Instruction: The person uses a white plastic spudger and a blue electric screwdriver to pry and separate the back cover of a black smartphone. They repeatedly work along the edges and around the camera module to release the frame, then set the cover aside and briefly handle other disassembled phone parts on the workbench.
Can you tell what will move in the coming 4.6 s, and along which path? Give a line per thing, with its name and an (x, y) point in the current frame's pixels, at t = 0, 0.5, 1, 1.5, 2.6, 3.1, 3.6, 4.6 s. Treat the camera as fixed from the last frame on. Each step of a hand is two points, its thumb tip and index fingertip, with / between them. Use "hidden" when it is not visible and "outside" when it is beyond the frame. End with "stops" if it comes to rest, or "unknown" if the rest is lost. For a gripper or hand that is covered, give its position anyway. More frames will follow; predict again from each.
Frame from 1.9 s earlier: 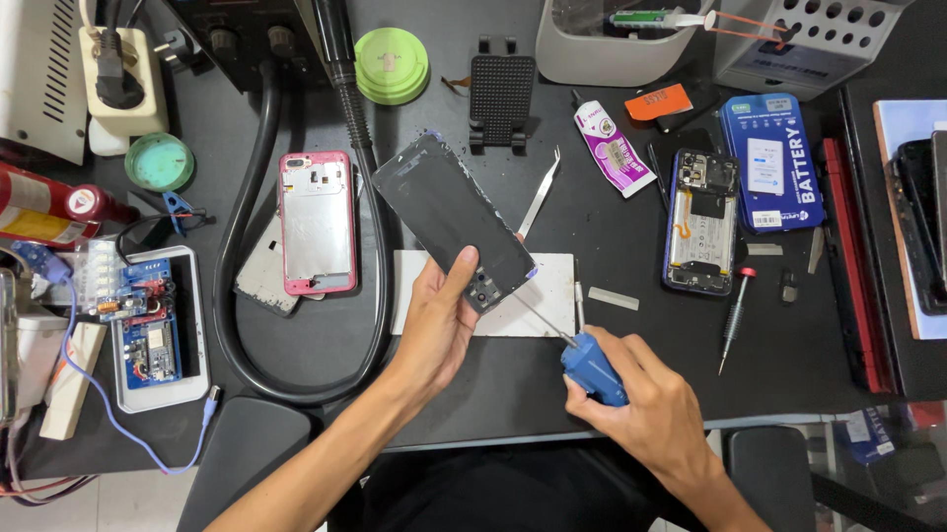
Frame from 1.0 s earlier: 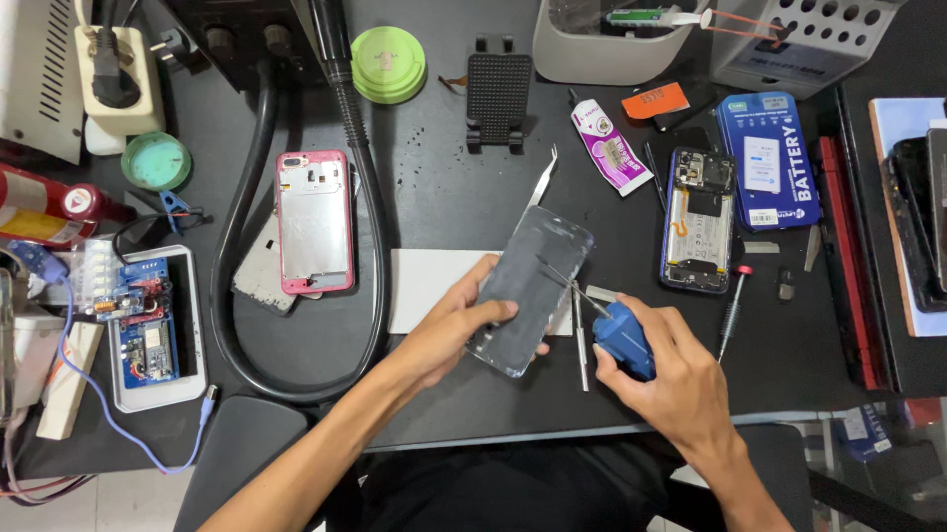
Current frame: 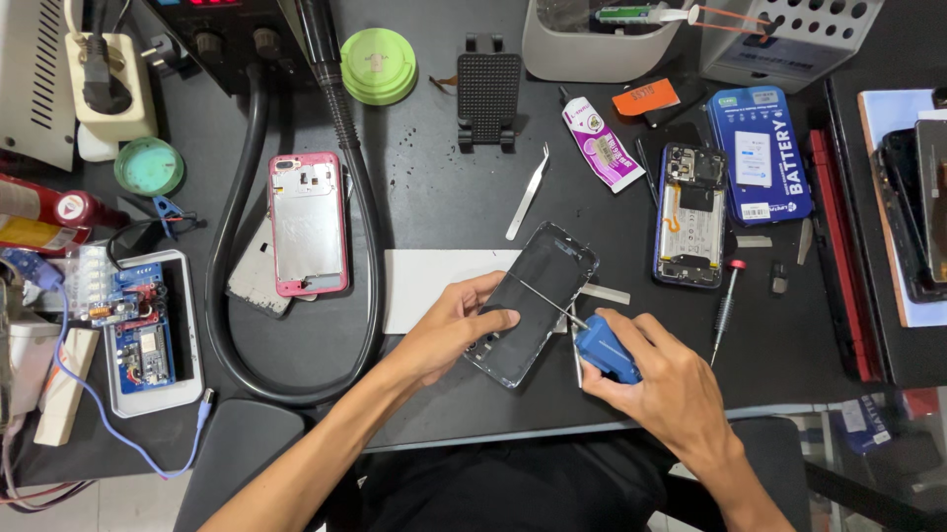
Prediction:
black phone back cover: (530, 306) (534, 308) (533, 309) (531, 306) (531, 306) (508, 265) stops
blue electric screwdriver: (610, 352) (624, 337) (614, 339) (602, 351) (607, 351) (640, 331) (628, 338) (626, 346)
left hand: (517, 320)/(536, 283) (520, 323)/(541, 293) (520, 325)/(539, 290) (517, 320)/(537, 290) (516, 320)/(536, 291) (487, 274)/(499, 242) stops
right hand: (588, 368)/(604, 312) (599, 348)/(619, 297) (589, 351)/(609, 305) (583, 365)/(599, 314) (584, 364)/(603, 315) (612, 335)/(642, 284) (605, 349)/(620, 298) (605, 358)/(618, 305)

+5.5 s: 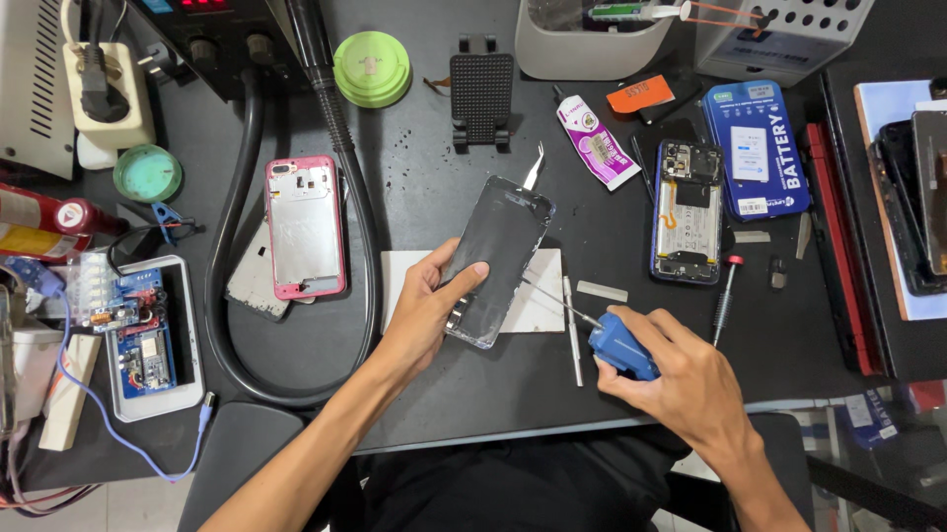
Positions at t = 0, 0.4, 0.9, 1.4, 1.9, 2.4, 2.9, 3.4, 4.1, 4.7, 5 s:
black phone back cover: (497, 262) (494, 258) (491, 256) (485, 253) (506, 279) (516, 300) (542, 288) (464, 242) (460, 239) stops
blue electric screwdriver: (624, 349) (604, 367) (611, 359) (612, 360) (635, 340) (663, 356) (635, 370) (629, 355) (608, 371) stops
left hand: (485, 267)/(496, 247) (480, 263)/(492, 243) (479, 261)/(489, 238) (475, 259)/(483, 237) (493, 282)/(505, 259) (497, 308)/(513, 281) (480, 266)/(485, 241) (463, 255)/(468, 230) (462, 248)/(463, 210) (456, 248)/(462, 216) (454, 246)/(462, 217)
right hand: (605, 362)/(617, 309) (587, 386)/(591, 328) (596, 374)/(601, 316) (597, 380)/(602, 322) (613, 349)/(630, 299) (649, 354)/(636, 306) (638, 354)/(603, 319) (604, 369)/(609, 313) (588, 384)/(590, 330) stops

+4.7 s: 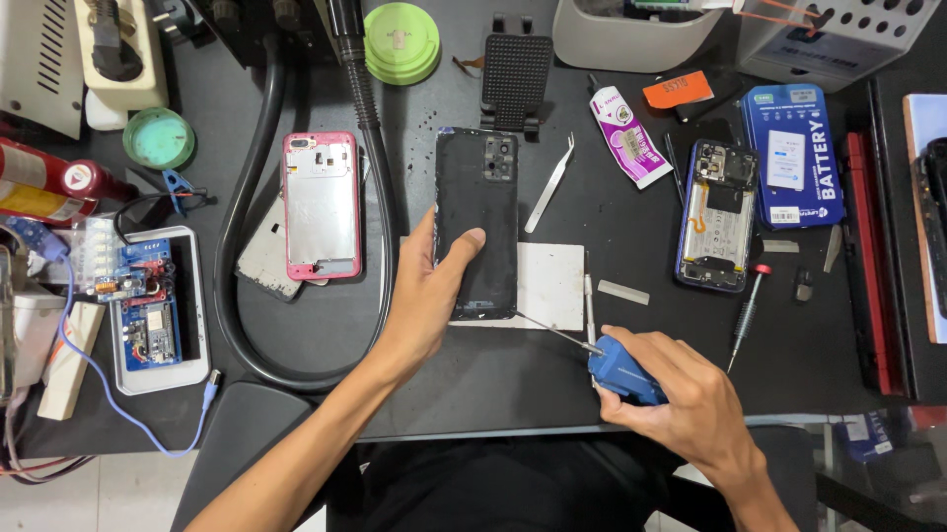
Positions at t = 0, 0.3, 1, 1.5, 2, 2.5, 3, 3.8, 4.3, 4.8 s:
black phone back cover: (476, 223) (475, 223) (471, 220) (486, 206) stops
blue electric screwdriver: (626, 371) (625, 371) (610, 379) (660, 343) (642, 348) (644, 349) (644, 349) (633, 356) stops
left hand: (478, 234)/(485, 201) (476, 232)/(485, 202) (474, 226)/(480, 200) (501, 253)/(486, 211) (505, 255)/(487, 216) (504, 255)/(484, 212) stops
right hand: (604, 386)/(610, 331) (602, 385)/(609, 331) (591, 396)/(592, 339) (629, 347)/(658, 296) (614, 358)/(640, 306) (616, 358)/(642, 306) (617, 359)/(642, 308) (605, 367)/(629, 313) stops

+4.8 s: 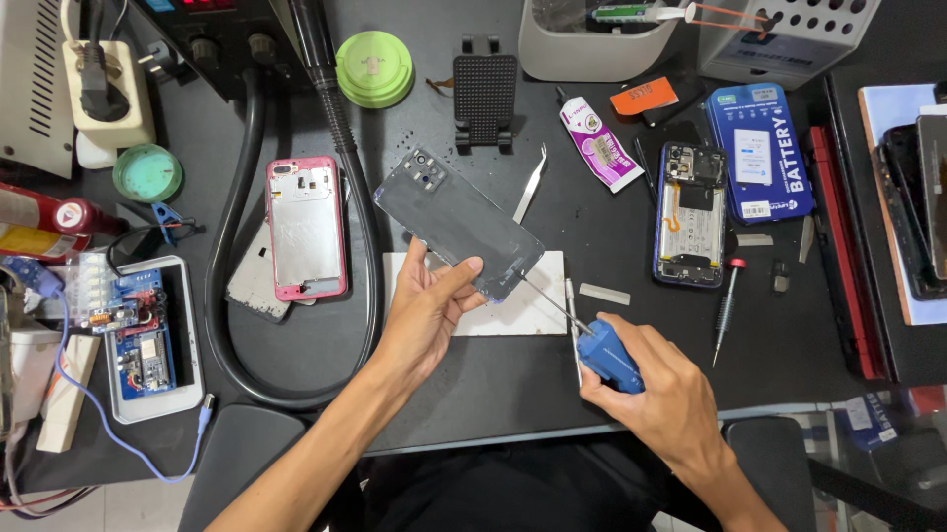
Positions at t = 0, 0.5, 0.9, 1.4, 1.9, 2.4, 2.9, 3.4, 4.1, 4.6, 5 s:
black phone back cover: (459, 223) (456, 221) (457, 221) (451, 218) (453, 219) (460, 221) (464, 234) (458, 241) stops
blue electric screwdriver: (611, 358) (609, 358) (609, 358) (607, 359) (604, 361) (605, 358) (625, 348) (609, 366) (595, 375) (595, 375) (591, 388)
left hand: (476, 262)/(459, 217) (474, 260)/(457, 215) (474, 259)/(457, 216) (470, 257)/(449, 209) (472, 259)/(451, 211) (480, 265)/(462, 224) (478, 270)/(466, 223) (456, 266)/(462, 222) stops
right hand: (585, 372)/(605, 316) (586, 372)/(602, 318) (585, 371)/(603, 319) (584, 372)/(602, 320) (582, 372)/(598, 322) (582, 368)/(600, 318) (598, 355)/(623, 307) (587, 378)/(596, 323) (578, 391)/(578, 334) (579, 389)/(579, 335) (575, 406)/(571, 348)

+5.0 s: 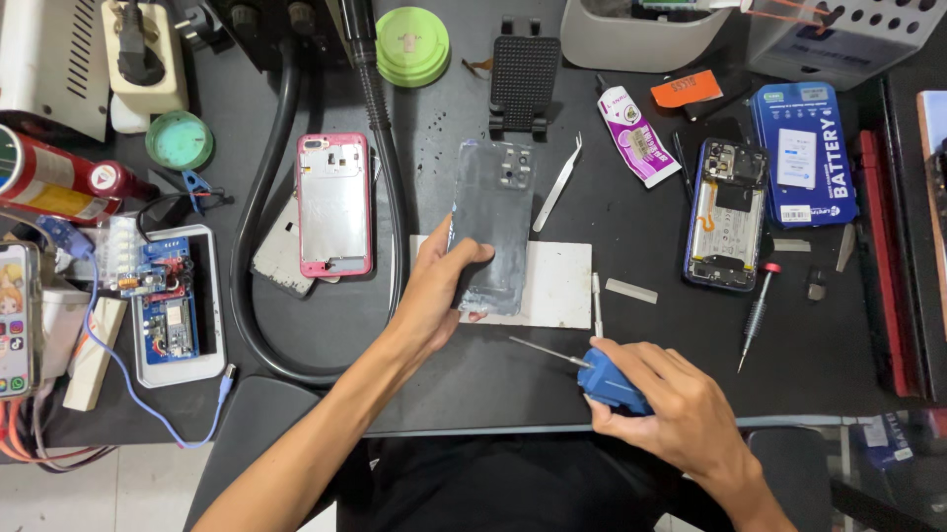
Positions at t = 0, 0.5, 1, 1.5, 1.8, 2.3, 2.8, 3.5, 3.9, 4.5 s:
black phone back cover: (491, 228) (518, 245) (521, 247) (521, 248) (526, 256) (556, 271) (565, 306) (551, 273) (522, 237) (528, 251)
blue electric screwdriver: (616, 383) (633, 362) (639, 361) (639, 362) (650, 351) (686, 320) (689, 321) (700, 369) stops
left hand: (485, 248)/(493, 217) (503, 273)/(522, 230) (505, 268)/(525, 235) (505, 270)/(526, 238) (509, 280)/(532, 241) (547, 306)/(560, 255) (552, 316)/(567, 304) (509, 274)/(517, 259) (497, 250)/(506, 229) (512, 265)/(518, 242)
right hand: (597, 399)/(598, 341) (614, 373)/(623, 318) (617, 373)/(626, 316) (618, 374)/(626, 319) (622, 361)/(641, 308) (653, 323)/(696, 273) (651, 315)/(706, 260) (613, 221)/(601, 215) (595, 252)/(578, 247) (580, 259)/(582, 277)

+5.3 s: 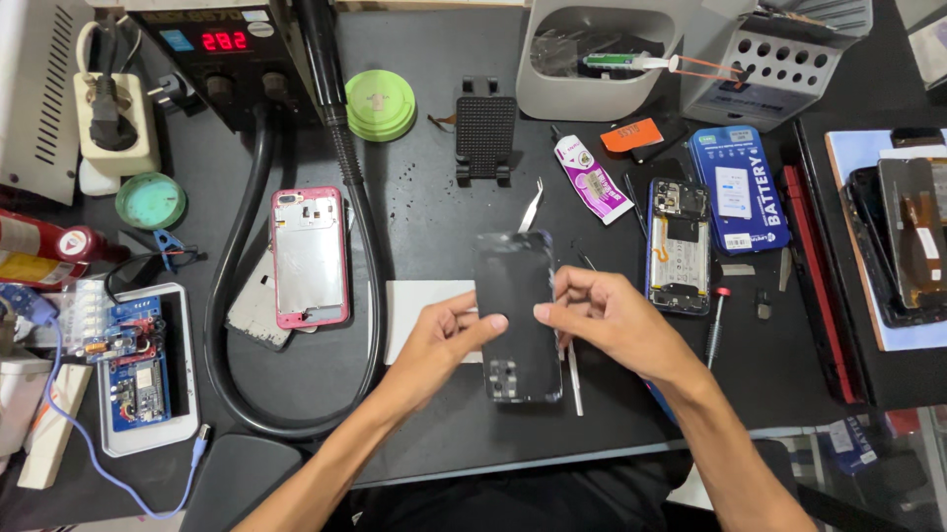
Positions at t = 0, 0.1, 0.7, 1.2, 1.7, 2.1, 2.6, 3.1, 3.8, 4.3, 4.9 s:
black phone back cover: (519, 318) (529, 334) (516, 376) (495, 314) (517, 335) (510, 325) (751, 316) (765, 301) stops
blue electric screwdriver: (660, 398) (660, 398) (660, 398) (660, 398) (660, 398) (660, 398) (660, 398) (660, 398) (747, 368) (728, 379) (696, 390)
left hand: (502, 322)/(521, 298) (515, 338)/(532, 309) (507, 328)/(482, 366) (459, 276)/(468, 277) (496, 314)/(499, 293) (464, 279)/(475, 297) (517, 295)/(535, 299) (699, 243)/(690, 216) (580, 288)/(580, 280) (592, 331)/(568, 314) (543, 414)/(519, 405)
right hand: (538, 315)/(549, 314) (548, 300)/(543, 300) (532, 343)/(529, 314) (558, 337)/(565, 339) (529, 331)/(527, 322) (534, 299)/(537, 317) (805, 322)/(820, 288) (792, 328)/(829, 292) (677, 392)/(702, 335) (664, 394)/(676, 337) (669, 391)/(675, 347)

